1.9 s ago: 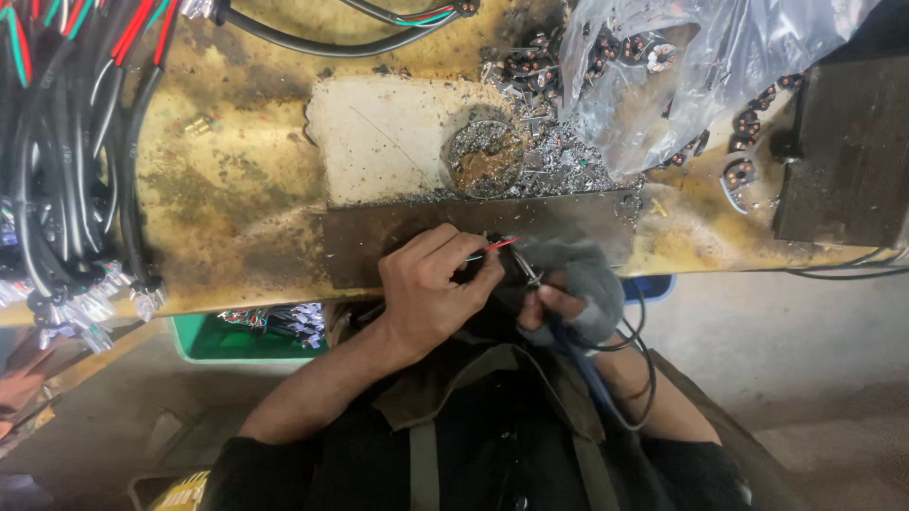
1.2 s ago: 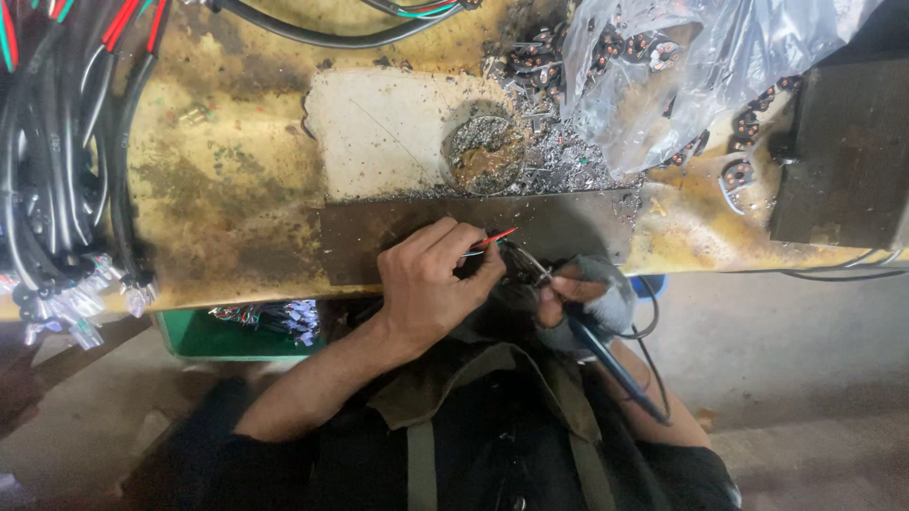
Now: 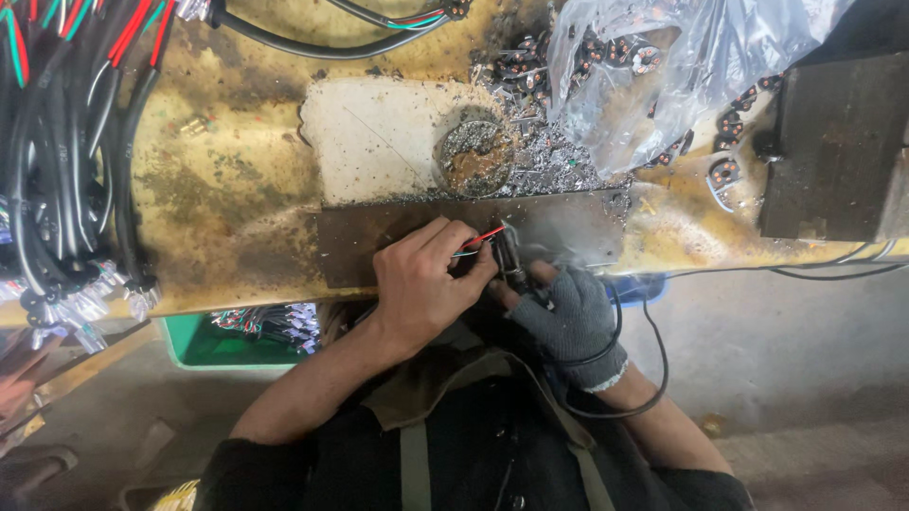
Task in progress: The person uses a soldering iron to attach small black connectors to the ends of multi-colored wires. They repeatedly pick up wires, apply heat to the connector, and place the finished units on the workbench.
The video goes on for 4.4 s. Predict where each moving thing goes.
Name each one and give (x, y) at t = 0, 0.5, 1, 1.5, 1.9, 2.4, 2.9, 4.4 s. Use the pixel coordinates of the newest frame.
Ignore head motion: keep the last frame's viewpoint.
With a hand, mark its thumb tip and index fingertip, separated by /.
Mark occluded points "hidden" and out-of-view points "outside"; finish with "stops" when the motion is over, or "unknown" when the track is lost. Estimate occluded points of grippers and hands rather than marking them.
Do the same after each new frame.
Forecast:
blue-handled soldering iron: (543, 315) (502, 290) (526, 291) (524, 279) (528, 272) (523, 284) (489, 289) (521, 322)
black cable with colored wires: (470, 244) (445, 244) (441, 239) (438, 244) (448, 240) (408, 208) (396, 250) (420, 248)
left hand: (488, 244)/(470, 244) (462, 228)/(456, 225) (470, 238)/(453, 227) (450, 243)/(447, 228) (455, 247)/(451, 234) (424, 187)/(410, 200) (420, 234)/(415, 238) (445, 239)/(426, 244)
right hand: (515, 301)/(510, 285) (464, 262)/(477, 258) (495, 241)/(497, 245) (473, 226)/(510, 230) (464, 234)/(502, 222) (463, 245)/(507, 227) (449, 255)/(476, 234) (493, 287)/(504, 286)

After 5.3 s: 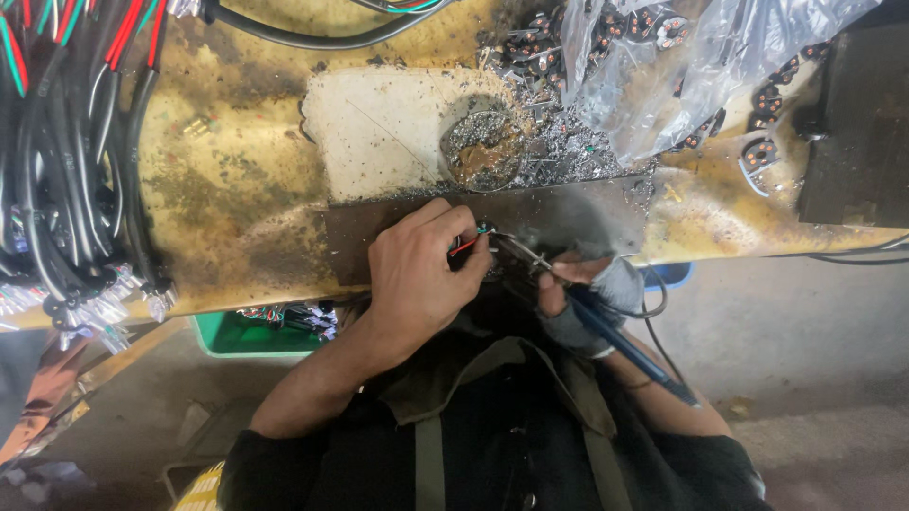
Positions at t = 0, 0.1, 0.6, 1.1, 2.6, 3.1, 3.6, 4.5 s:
blue-handled soldering iron: (594, 315) (572, 322) (592, 325) (578, 325) (650, 164) (586, 262) (569, 274) (553, 275)
right hand: (552, 268)/(560, 276) (542, 279)/(544, 284) (543, 281)/(556, 273) (546, 268)/(560, 278) (660, 111)/(648, 108) (580, 207)/(585, 209) (572, 221)/(558, 195) (499, 225)/(530, 219)

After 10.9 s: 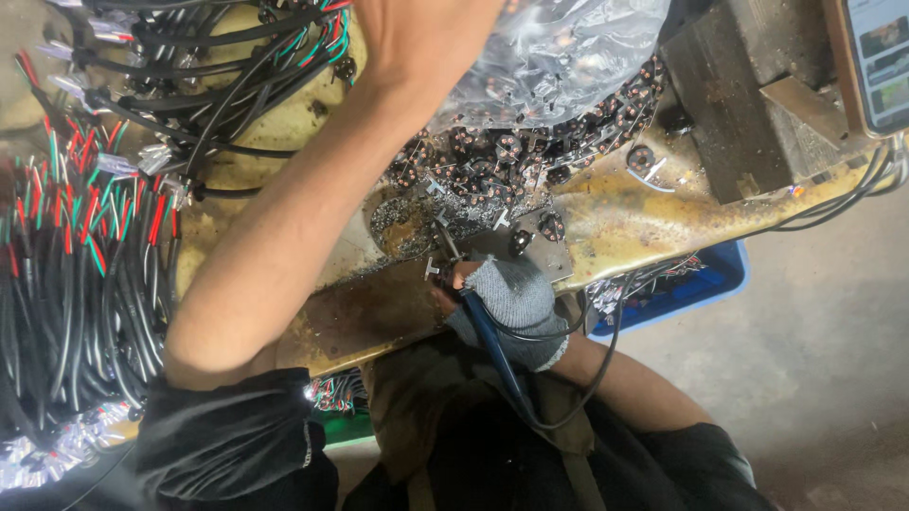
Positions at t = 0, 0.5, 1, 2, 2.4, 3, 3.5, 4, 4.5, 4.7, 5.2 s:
blue-handled soldering iron: (480, 321) (484, 321) (480, 316) (524, 316) (553, 310) (579, 303) (570, 307) (565, 350) (575, 301) (569, 309) (522, 333)
black cable with colored wires: hidden hidden hidden hidden (33, 297) (467, 328) (447, 321) (437, 308) (457, 315) (431, 323) (405, 276)
small round black connector: (443, 273) (443, 273) (444, 268) (430, 287) stops
clear plastic bag: hidden hidden (562, 51) (497, 56) stops
right hand: (444, 286)/(457, 284) (447, 298)/(463, 279) (440, 289)/(459, 277) (465, 291)/(498, 257) (495, 297)/(508, 269) (510, 294)/(544, 263) (490, 306)/(526, 267) (533, 321)/(516, 299) (493, 299)/(524, 260) (490, 306)/(507, 277) (481, 314)/(488, 308)

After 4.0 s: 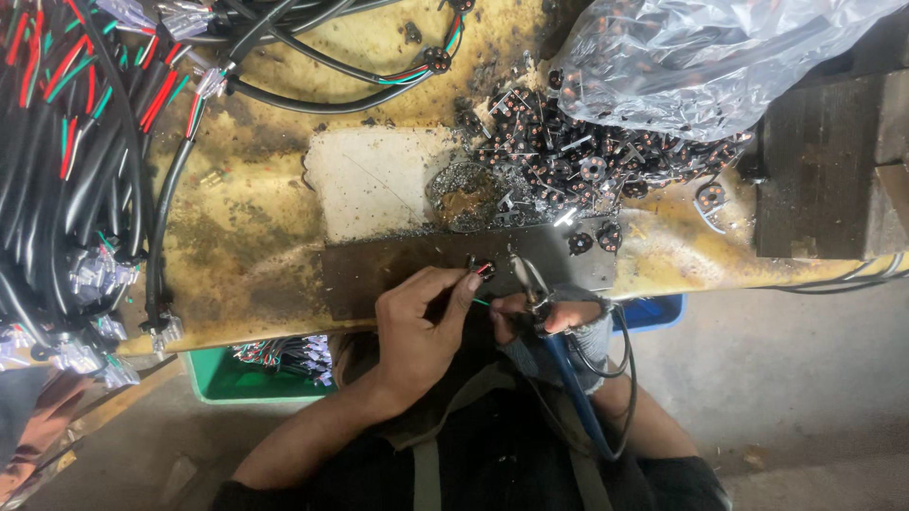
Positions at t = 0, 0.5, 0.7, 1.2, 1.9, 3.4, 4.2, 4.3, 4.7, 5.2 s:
blue-handled soldering iron: (561, 355) (596, 313) (590, 319) (533, 332) (557, 370) (607, 329) (547, 342) (556, 330) (535, 329) (538, 330)
black cable with colored wires: (457, 288) (475, 301) (445, 302) (438, 248) (450, 292) (456, 285) (451, 289) (448, 288) (445, 284) (462, 283)
left hand: (479, 282)/(475, 275) (487, 306)/(485, 292) (485, 302)/(476, 287) (457, 248)/(446, 244) (476, 288)/(463, 279) (479, 280)/(464, 274) (481, 284)/(459, 276) (482, 283)/(460, 277) (461, 289)/(458, 267) (460, 283)/(457, 275)
right hand: (535, 321)/(521, 295) (510, 291)/(553, 261) (503, 297)/(537, 274) (493, 303)/(502, 300) (527, 322)/(531, 324) (528, 300)/(554, 283) (494, 318)/(495, 302) (487, 299)/(487, 287) (490, 298)/(512, 282) (474, 283)/(497, 281)

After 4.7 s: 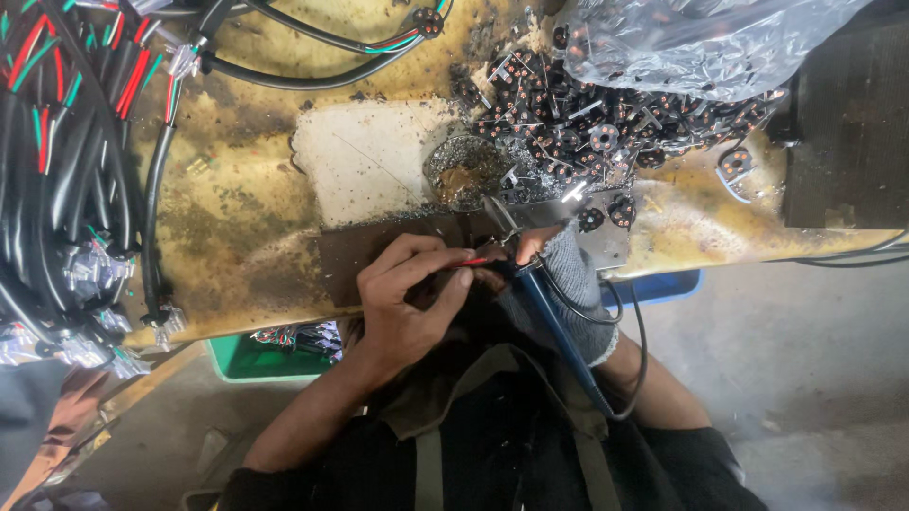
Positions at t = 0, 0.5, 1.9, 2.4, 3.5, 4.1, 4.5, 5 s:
blue-handled soldering iron: (547, 309) (550, 310) (544, 320) (573, 348) (592, 347) (582, 346) (578, 346) (641, 295)
left hand: (468, 271)/(464, 248) (467, 264)/(464, 257) (470, 272)/(459, 268) (477, 262)/(466, 266) (481, 268)/(467, 274) (479, 257)/(463, 265) (477, 256)/(461, 264) (476, 262)/(462, 273)
right hand: (500, 278)/(523, 260) (483, 263)/(507, 260) (515, 287)/(530, 253) (544, 298)/(547, 318) (550, 301)/(558, 300) (538, 294)/(539, 299) (540, 287)/(539, 294) (580, 261)/(625, 251)

